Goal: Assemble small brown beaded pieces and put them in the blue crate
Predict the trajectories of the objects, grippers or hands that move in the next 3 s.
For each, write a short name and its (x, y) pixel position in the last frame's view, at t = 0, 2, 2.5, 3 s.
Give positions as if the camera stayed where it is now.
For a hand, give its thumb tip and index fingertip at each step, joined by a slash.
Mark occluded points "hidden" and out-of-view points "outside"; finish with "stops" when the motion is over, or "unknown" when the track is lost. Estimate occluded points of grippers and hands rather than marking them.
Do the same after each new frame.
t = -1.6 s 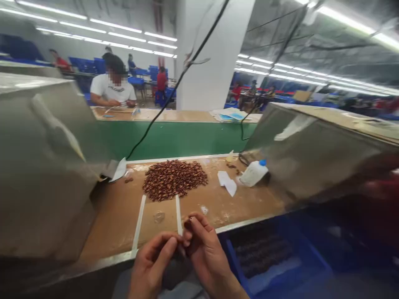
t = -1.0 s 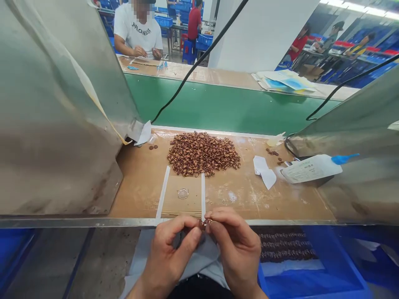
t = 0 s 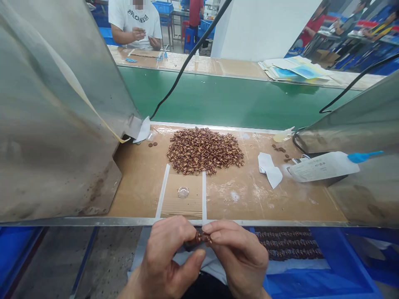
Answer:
right hand: (209, 238)/(210, 242) (267, 256)/(271, 255) (262, 257)/(266, 255) (284, 266)/(280, 269)

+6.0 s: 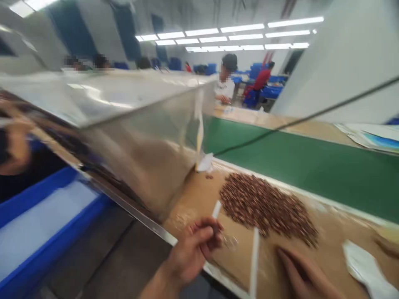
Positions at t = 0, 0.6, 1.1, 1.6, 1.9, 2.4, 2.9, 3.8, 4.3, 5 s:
small round brown disc: hidden (220, 240) (211, 233) (211, 234) (211, 234) (210, 235) (210, 235) (210, 235) (210, 235) (219, 245)
small brown and gold beaded piece: hidden (278, 247) (242, 241) (233, 237) (234, 237) (231, 237) (232, 236) (232, 233) (236, 233) (253, 240)
left hand: (212, 235)/(212, 229) (218, 238)/(219, 235) (209, 231)/(213, 227) (210, 233)/(214, 230) (209, 233)/(213, 231) (209, 233)/(213, 231) (209, 233)/(214, 231) (209, 232)/(214, 231) (209, 233)/(212, 231) (218, 244)/(220, 242)
right hand: (277, 252)/(275, 242) (283, 252)/(282, 249) (248, 243)/(245, 242) (241, 238)/(234, 238) (240, 238)/(234, 237) (237, 237)/(235, 237) (238, 237)/(234, 236) (238, 233)/(235, 232) (241, 234)/(239, 233) (256, 245)/(257, 242)

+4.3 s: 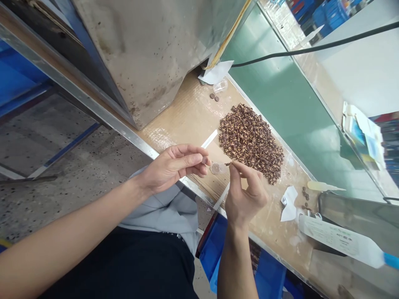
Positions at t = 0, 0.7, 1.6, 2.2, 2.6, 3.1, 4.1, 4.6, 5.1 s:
small round brown disc: (205, 159) (215, 172) (226, 184) (225, 183) (227, 185) (229, 185) (230, 186) (257, 181) (250, 182)
small brown and gold beaded piece: (228, 164) (252, 175) (235, 184) (231, 182) (234, 185) (235, 186) (234, 186) (260, 182) (253, 182)
left hand: (205, 157)/(207, 156) (216, 171)/(216, 169) (230, 182)/(223, 182) (229, 181)/(224, 181) (230, 182)/(223, 180) (237, 183)/(228, 184) (235, 183)/(224, 182) (220, 166)/(213, 170) (220, 168)/(212, 172)
right hand: (234, 166)/(232, 164) (254, 179)/(256, 177) (239, 184)/(243, 183) (236, 185)/(239, 182) (234, 187)/(237, 186) (234, 188)/(240, 188) (232, 189)/(238, 188) (263, 186)/(262, 184) (256, 186)/(254, 182)

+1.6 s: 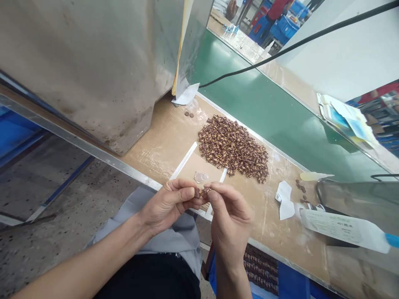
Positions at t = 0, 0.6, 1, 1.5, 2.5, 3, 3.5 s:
small round brown disc: (198, 193) (197, 192) (199, 193) (200, 194) (204, 194) (238, 184) (237, 186)
small brown and gold beaded piece: (205, 191) (204, 190) (206, 192) (206, 193) (208, 193) (241, 184) (239, 186)
left hand: (198, 190)/(198, 191) (198, 190)/(199, 191) (199, 191)/(198, 189) (202, 190)/(200, 192) (205, 191)/(200, 191) (192, 177)/(191, 182) (193, 179)/(191, 183)
right hand: (210, 190)/(211, 189) (209, 191)/(210, 188) (209, 194)/(209, 193) (209, 195)/(210, 194) (210, 197)/(211, 195) (244, 188)/(243, 186) (243, 189)/(240, 186)

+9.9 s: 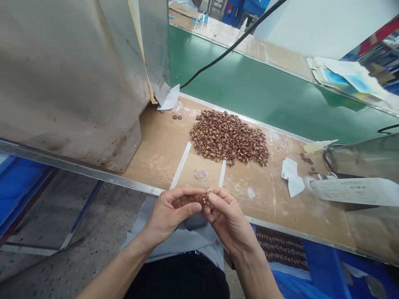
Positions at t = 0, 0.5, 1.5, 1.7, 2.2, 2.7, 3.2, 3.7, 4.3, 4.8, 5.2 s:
small brown and gold beaded piece: (205, 198) (207, 199) (201, 175) (199, 174) (201, 173) (200, 173) (199, 172) (200, 171) (206, 170) (207, 173) (218, 171)
left hand: (205, 205)/(206, 194) (206, 207)/(205, 200) (183, 178)/(184, 171) (182, 179)/(183, 172) (181, 179)/(183, 172) (182, 179)/(184, 172) (181, 178)/(182, 171) (181, 178)/(183, 172) (181, 178)/(183, 173) (182, 178)/(183, 172) (181, 179)/(185, 176)
right hand: (210, 193)/(207, 196) (212, 196)/(207, 199) (208, 173)/(202, 174) (206, 173)/(201, 174) (207, 172)/(204, 172) (206, 173)/(203, 173) (206, 172)/(201, 173) (206, 171)/(202, 171) (211, 170)/(210, 169) (212, 172)/(209, 172) (221, 174)/(222, 169)

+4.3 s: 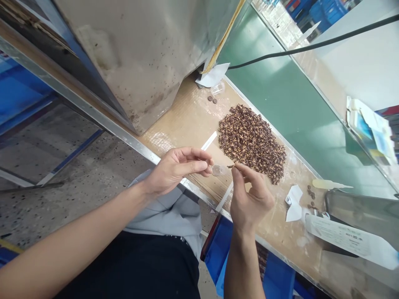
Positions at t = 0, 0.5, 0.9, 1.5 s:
small brown and gold beaded piece: (231, 166) (232, 169) (246, 172) (239, 189)
small round brown disc: (209, 167) (210, 167) (210, 168) (221, 185)
left hand: (212, 165)/(212, 160) (212, 165)/(212, 160) (212, 167)/(213, 164) (225, 183)/(220, 182)
right hand: (237, 168)/(234, 166) (237, 170)/(234, 169) (249, 176)/(251, 172) (243, 189)/(247, 186)

